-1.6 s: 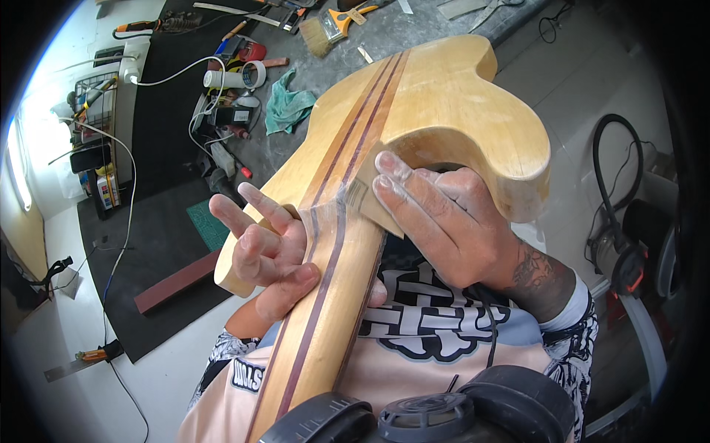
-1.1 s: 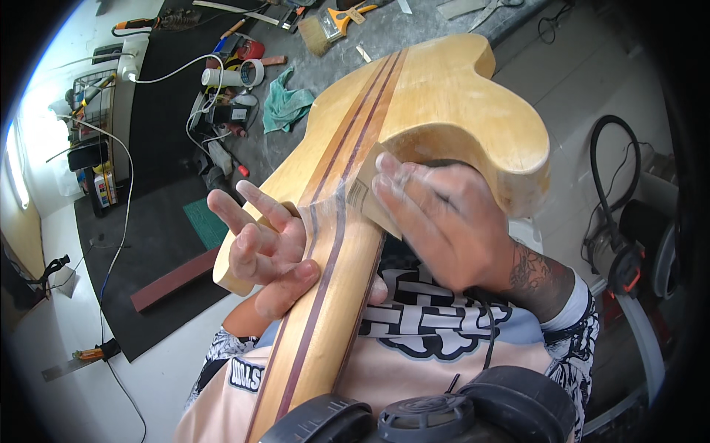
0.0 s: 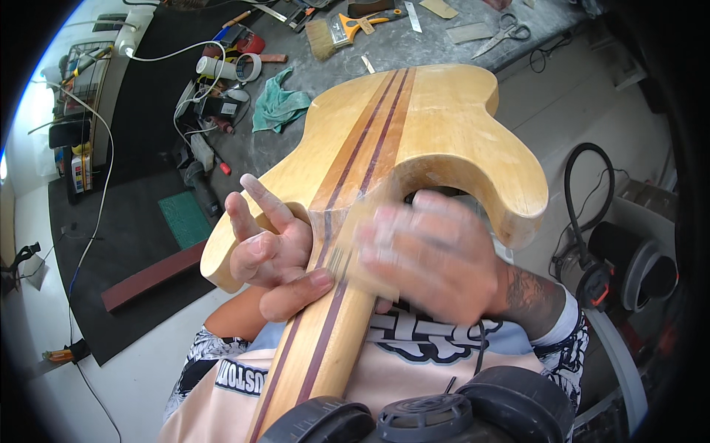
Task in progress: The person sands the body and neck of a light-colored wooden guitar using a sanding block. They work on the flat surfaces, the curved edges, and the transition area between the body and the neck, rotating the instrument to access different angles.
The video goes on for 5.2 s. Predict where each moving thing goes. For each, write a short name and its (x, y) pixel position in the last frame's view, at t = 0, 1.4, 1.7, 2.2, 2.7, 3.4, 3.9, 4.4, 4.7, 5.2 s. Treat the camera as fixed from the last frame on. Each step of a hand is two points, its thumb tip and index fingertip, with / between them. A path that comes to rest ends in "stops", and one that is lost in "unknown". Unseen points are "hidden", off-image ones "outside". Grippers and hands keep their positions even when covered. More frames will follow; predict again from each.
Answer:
light wooden guitar: (353, 190) (313, 188) (316, 189) (323, 185) (322, 182) (323, 183) (317, 191) (330, 194) (332, 193) (323, 194)
folded sandpaper piece: (357, 249) (312, 236) (320, 242) (335, 237) (334, 225) (330, 241) (351, 201) (356, 242) (363, 241) (455, 224)
left hand: (392, 291)/(314, 290) (353, 280)/(270, 286) (349, 284)/(267, 282) (355, 288)/(267, 280) (365, 289)/(275, 275) (355, 284)/(277, 274) (362, 269)/(280, 275) (369, 284)/(287, 275) (365, 287)/(278, 276) (364, 269)/(275, 268)
right hand: (395, 271)/(371, 239) (346, 278)/(316, 249) (369, 276)/(317, 250) (357, 261)/(319, 241) (356, 271)/(322, 232) (349, 280)/(316, 238) (361, 242)/(340, 197) (370, 261)/(344, 227) (370, 258)/(353, 217) (463, 255)/(449, 220)

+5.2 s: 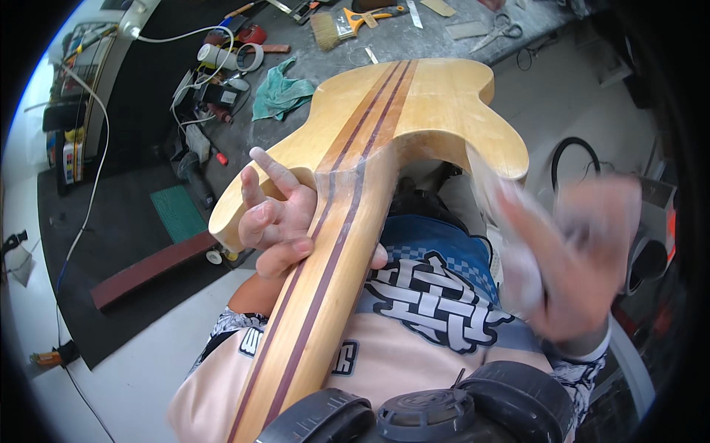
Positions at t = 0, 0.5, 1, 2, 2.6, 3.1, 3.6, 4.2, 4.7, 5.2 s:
light wooden guitar: (346, 166) (286, 155) (295, 30) outside outside outside outside outside outside outside
folded sandpaper piece: (486, 188) (251, 37) (311, 42) outside outside outside outside outside outside outside
left hand: (385, 245)/(296, 242) (289, 207)/(213, 207) (287, 144)/(212, 47) unknown
right hand: (493, 220)/(482, 183) (289, 56)/(272, 50) (367, 50)/(327, 39) outside outside outside outside outside outside outside

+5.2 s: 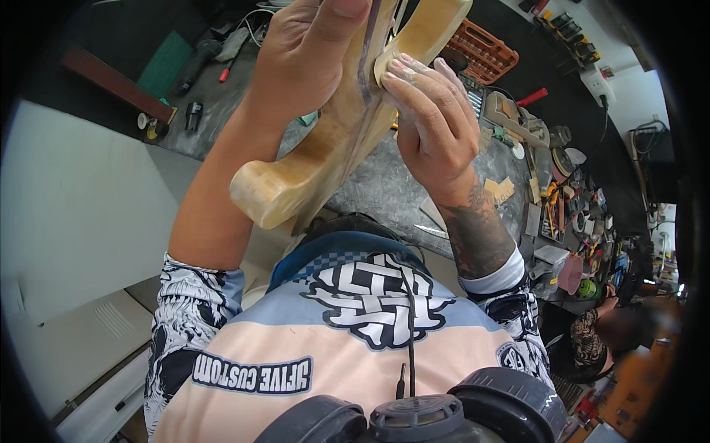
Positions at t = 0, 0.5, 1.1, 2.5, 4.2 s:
light wooden guitar: (353, 111) (365, 101) (328, 100) (281, 80) (302, 101)
folded sandpaper piece: (388, 63) (455, 103) (447, 160) (535, 212) hidden
left hand: outside (405, 30)/outside (363, 30)/outside (218, 4)/(233, 7) (318, 33)/(285, 15)
right hand: (394, 94)/(385, 73) (483, 105)/(471, 116) (464, 153)/(465, 166) (533, 219)/(534, 218) unknown

